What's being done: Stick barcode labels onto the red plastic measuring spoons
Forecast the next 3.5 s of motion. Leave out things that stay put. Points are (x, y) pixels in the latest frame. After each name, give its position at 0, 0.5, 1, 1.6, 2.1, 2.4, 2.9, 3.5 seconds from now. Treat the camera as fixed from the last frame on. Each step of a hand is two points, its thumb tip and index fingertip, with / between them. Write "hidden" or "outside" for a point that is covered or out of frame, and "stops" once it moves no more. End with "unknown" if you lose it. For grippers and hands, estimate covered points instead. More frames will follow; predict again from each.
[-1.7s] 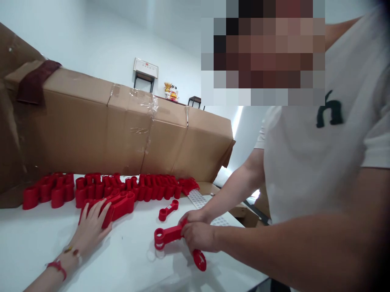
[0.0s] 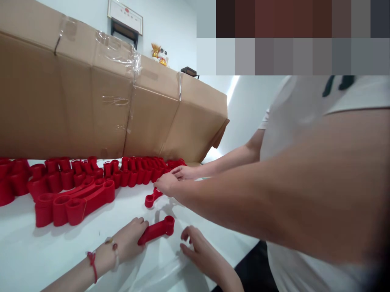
red plastic measuring spoon: (157, 230) (158, 237) (157, 242) (156, 246) (157, 247) (149, 241) (136, 240) (134, 260)
left hand: (147, 243)/(146, 236) (145, 248)/(147, 241) (146, 252)/(146, 246) (142, 253)/(143, 247) (144, 260)/(144, 248) (129, 255)/(139, 243) (101, 250)/(124, 242) (130, 262)/(132, 240)
right hand: (184, 250)/(182, 247) (174, 245)/(165, 231) (176, 252)/(169, 239) (173, 253)/(170, 246) (170, 262)/(169, 242) (166, 253)/(165, 239) (163, 240)/(147, 228) (166, 250)/(155, 252)

